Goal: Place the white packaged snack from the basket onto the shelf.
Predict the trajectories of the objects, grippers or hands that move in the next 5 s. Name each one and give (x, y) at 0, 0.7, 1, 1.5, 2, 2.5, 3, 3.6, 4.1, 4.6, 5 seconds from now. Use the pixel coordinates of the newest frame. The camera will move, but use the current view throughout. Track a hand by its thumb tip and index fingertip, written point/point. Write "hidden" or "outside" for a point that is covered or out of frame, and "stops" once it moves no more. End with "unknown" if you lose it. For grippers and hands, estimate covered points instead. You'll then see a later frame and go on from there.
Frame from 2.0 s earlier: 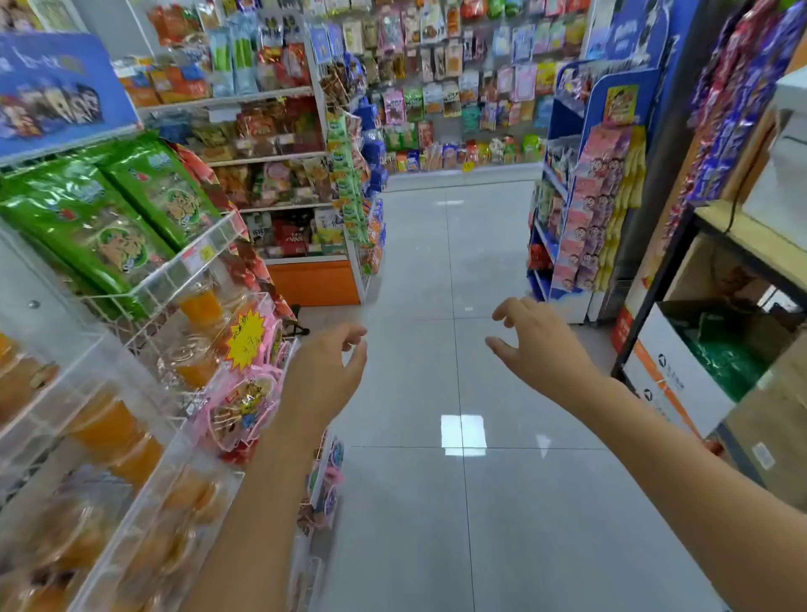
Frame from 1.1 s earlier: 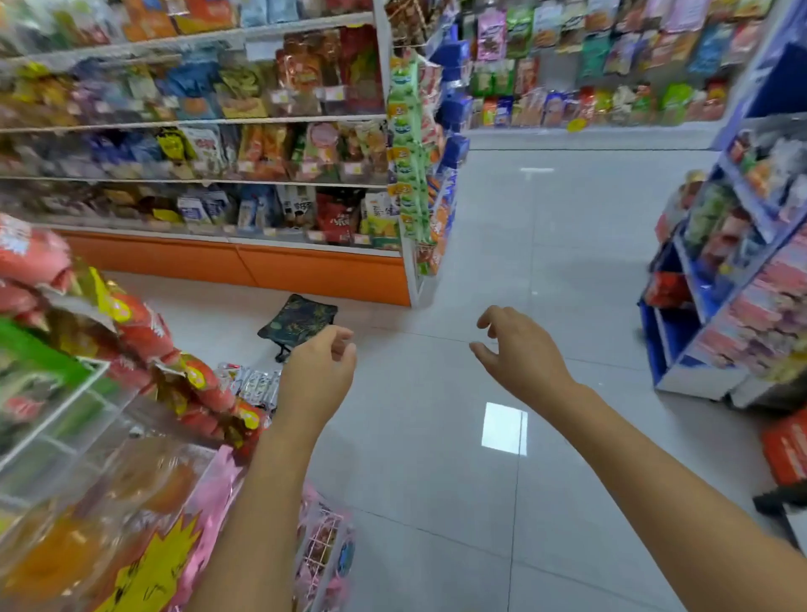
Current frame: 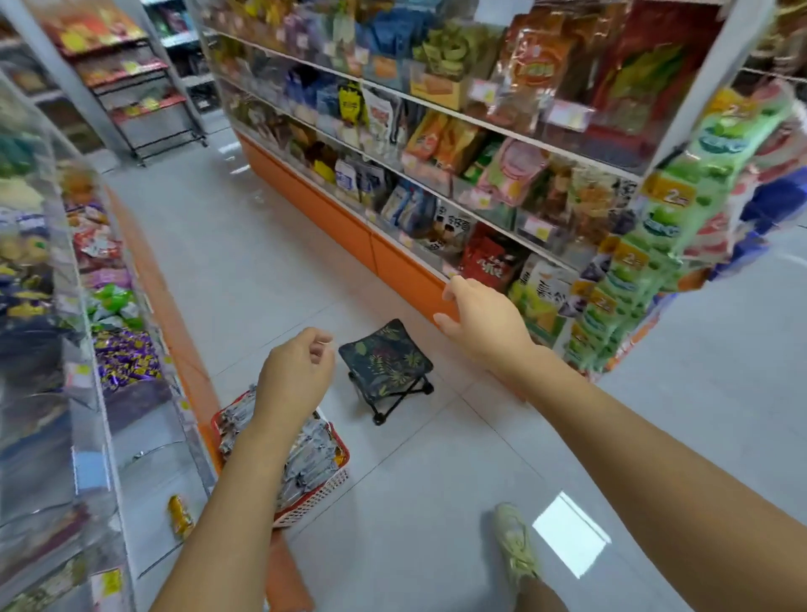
bunch of white snack packets: hidden hidden hidden hidden hidden hidden hidden (236, 400) (169, 386) (128, 441) (136, 445)
left hand: (326, 345)/(331, 337) (294, 298)/(294, 295) (237, 316)/(234, 314) (154, 358)/(154, 360) (167, 388)/(169, 393) (196, 420)/(186, 429) (196, 428)/(188, 438) (208, 427)/(185, 432) (162, 442)/(142, 455) (141, 453)/(116, 475) (142, 451)/(118, 474)
right hand: (434, 310)/(447, 294) (366, 238)/(366, 230) (292, 246)/(292, 238) (195, 263)/(192, 258) (165, 310)/(159, 312) (185, 377)/(168, 383) (194, 402)/(184, 404) (252, 413)/(228, 407) (177, 391)/(175, 388) (129, 450)/(126, 439) (129, 465)/(128, 455)

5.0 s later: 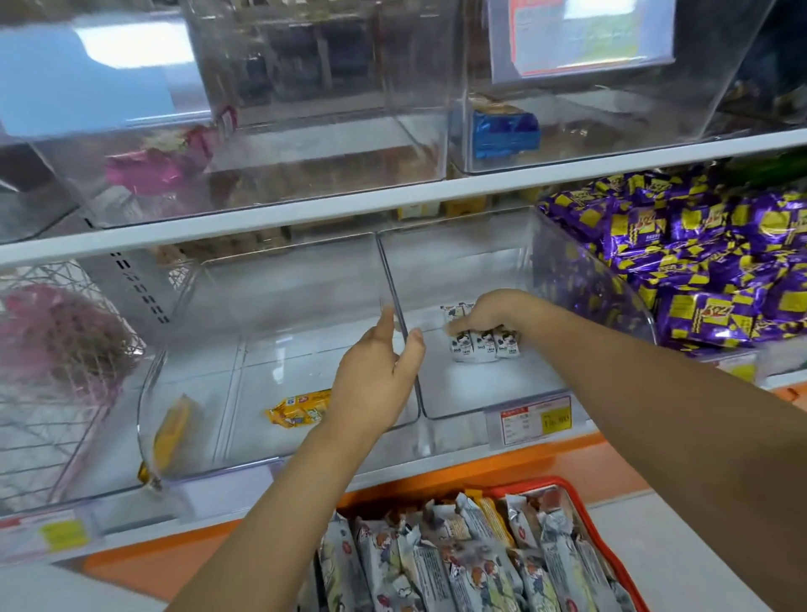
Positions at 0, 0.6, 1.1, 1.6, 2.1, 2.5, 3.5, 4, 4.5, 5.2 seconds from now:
white snack packet: (456, 332) (410, 319) (411, 326) stops
bunch of white snack packets: (493, 336) (440, 328) (440, 320) stops
bunch of white snack packets: hidden hidden hidden (476, 600) (466, 593) (473, 578) (495, 319) (479, 316) stops
left hand: (415, 323)/(391, 294) (414, 325)/(393, 297) (411, 422)/(421, 437) outside/(432, 579) outside/(426, 576) outside/(431, 568) (418, 369)/(414, 368) (420, 371)/(413, 360) (384, 475)/(387, 490) outside
right hand: (444, 324)/(480, 326) (405, 323)/(433, 310) (509, 364)/(535, 377) outside/(504, 550) outside/(475, 569) outside/(495, 545) (479, 330)/(492, 326) (470, 301)/(468, 300) (475, 383)/(496, 401) outside/(479, 533)

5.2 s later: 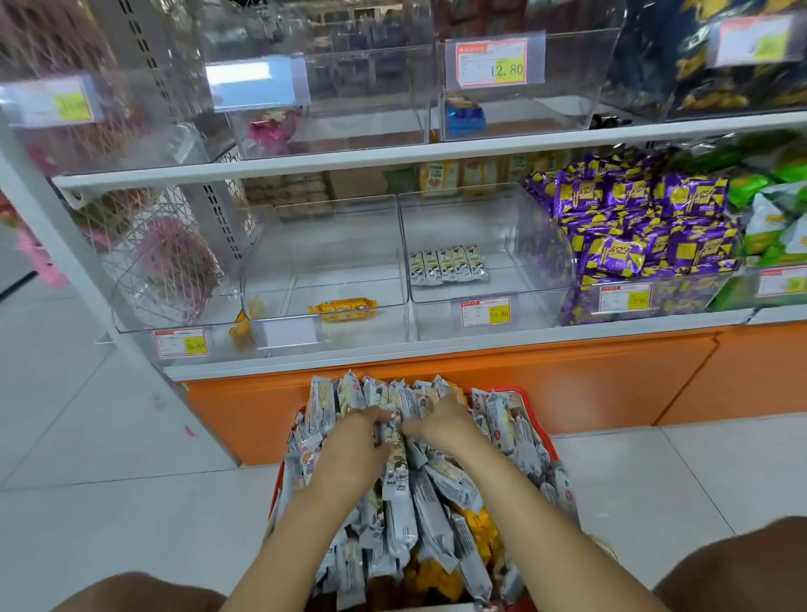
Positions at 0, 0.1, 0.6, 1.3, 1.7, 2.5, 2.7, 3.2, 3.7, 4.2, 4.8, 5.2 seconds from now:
bunch of white snack packets: (396, 442) (390, 449) (418, 347) (434, 271) (444, 243) (495, 252) (491, 257) (497, 260) stops
bunch of white snack packets: hidden hidden hidden hidden hidden hidden hidden hidden (436, 404) (443, 402) (429, 348) (437, 286)
left hand: (389, 439)/(391, 408) (392, 438)/(393, 413) (425, 344)/(415, 377) (438, 262)/(454, 267) (443, 243)/(466, 232) (405, 236)/(405, 246) (404, 236)/(406, 243) (410, 264)/(411, 258) (377, 393)/(368, 400) (396, 395)/(382, 394) (423, 338)/(423, 338) (437, 277)/(436, 283)
right hand: (398, 421)/(443, 392) (397, 430)/(435, 404) (407, 381)/(435, 354) (426, 313)/(446, 254) (430, 264)/(457, 228) (490, 248)/(501, 230) (495, 257)/(501, 246) (488, 245)/(490, 256) (436, 426)/(456, 383) (442, 420)/(455, 389) (438, 356)/(440, 306) (419, 311)/(439, 266)

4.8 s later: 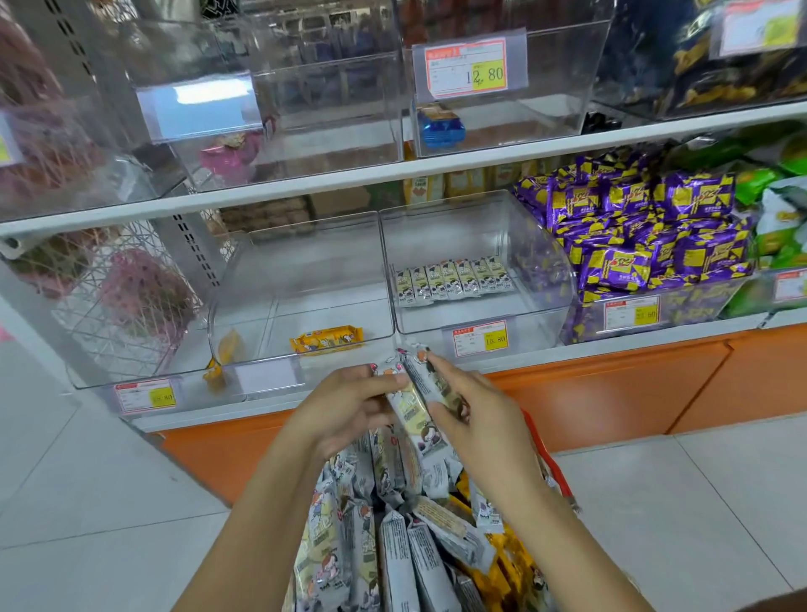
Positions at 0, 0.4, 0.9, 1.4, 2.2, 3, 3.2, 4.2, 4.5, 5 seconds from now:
bunch of white snack packets: (419, 395) (423, 325) (435, 316) (422, 323) (418, 318) stops
bunch of white snack packets: hidden hidden hidden hidden (382, 446) (397, 417) (413, 386) (479, 290) (457, 313) (452, 312)
left hand: (411, 383)/(412, 381) (422, 311)/(422, 316) (398, 296)/(387, 287) (397, 306)/(389, 296) (363, 438)/(334, 446) (356, 380)/(379, 405) (394, 379)/(412, 385) (391, 268)/(387, 258) (388, 286)/(389, 266) (378, 310)/(381, 300)
right hand: (429, 401)/(427, 344) (403, 354)/(424, 300) (417, 314)/(434, 311) (423, 308)/(430, 311) (365, 488)/(400, 428) (429, 431)/(423, 400) (434, 407)/(431, 358) (466, 300)/(478, 289) (446, 322)/(461, 321) (449, 284)/(464, 296)

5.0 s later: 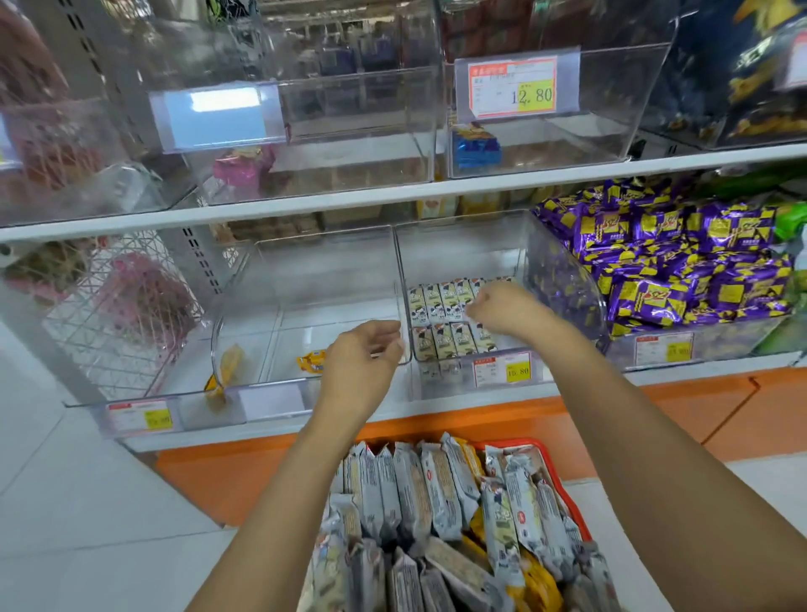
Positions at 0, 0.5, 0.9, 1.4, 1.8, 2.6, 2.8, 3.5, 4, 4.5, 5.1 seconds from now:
bunch of white snack packets: hidden (498, 505) (493, 498) (492, 415) (487, 336) (470, 291) (479, 291) (486, 288) (526, 306) (510, 334) (510, 332)
left hand: (397, 337)/(400, 325) (441, 505)/(432, 497) (488, 503)/(476, 526) (479, 412)/(496, 408) (489, 354)/(489, 359) (471, 294)/(480, 291) (474, 293)/(485, 287) (471, 275)/(486, 276) (435, 270)/(426, 259) (434, 307)/(401, 269) (398, 448)/(389, 441)
right hand: (470, 309)/(486, 322) (478, 538)/(535, 464) (477, 534)/(513, 485) (518, 425)/(512, 380) (473, 370)/(495, 323) (468, 304)/(492, 271) (494, 296)/(489, 265) (511, 272)/(486, 268) (505, 317)/(525, 291) (506, 337)/(510, 343) (434, 472)/(461, 442)

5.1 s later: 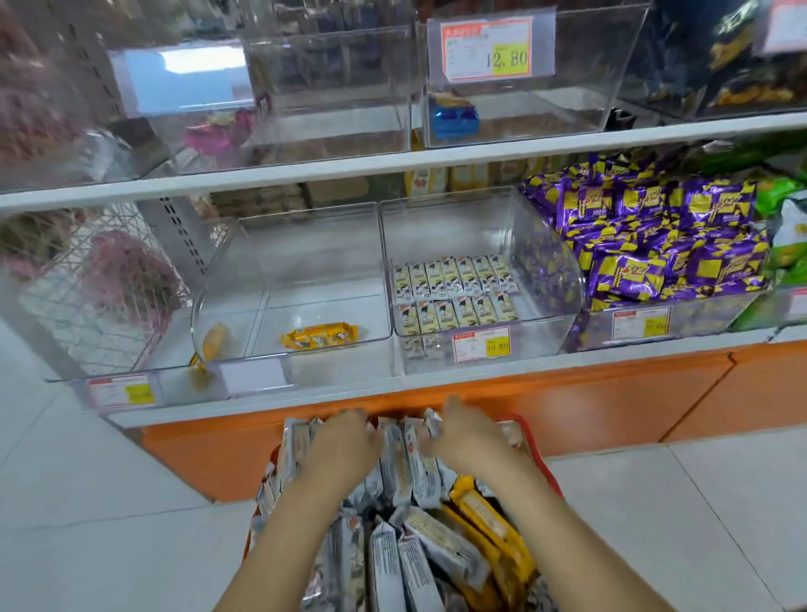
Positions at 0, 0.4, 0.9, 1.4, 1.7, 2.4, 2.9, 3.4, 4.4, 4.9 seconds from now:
white snack packet: hidden (421, 454) (455, 395) (484, 361) (477, 337) (510, 274) (496, 283) (509, 293) stops
white snack packet: hidden (387, 448) (433, 425) (429, 379) (440, 362) (501, 270) (488, 286) (498, 286) (434, 262) (400, 272)
left hand: (379, 421)/(372, 415) (387, 453)/(390, 471) (433, 416)/(440, 413) (457, 373)/(439, 356) (486, 355)/(456, 348) (404, 284)/(386, 279) (398, 293)/(399, 291) (399, 291)/(398, 287) (378, 259)/(397, 297) (387, 260)/(393, 291)
right hand: (414, 444)/(443, 416) (409, 458)/(450, 417) (451, 402)/(442, 382) (455, 388)/(467, 369) (453, 372)/(475, 319) (489, 290)/(527, 255) (506, 307)/(519, 288) (511, 304)/(517, 306) (431, 272)/(454, 270) (416, 278)/(409, 279)

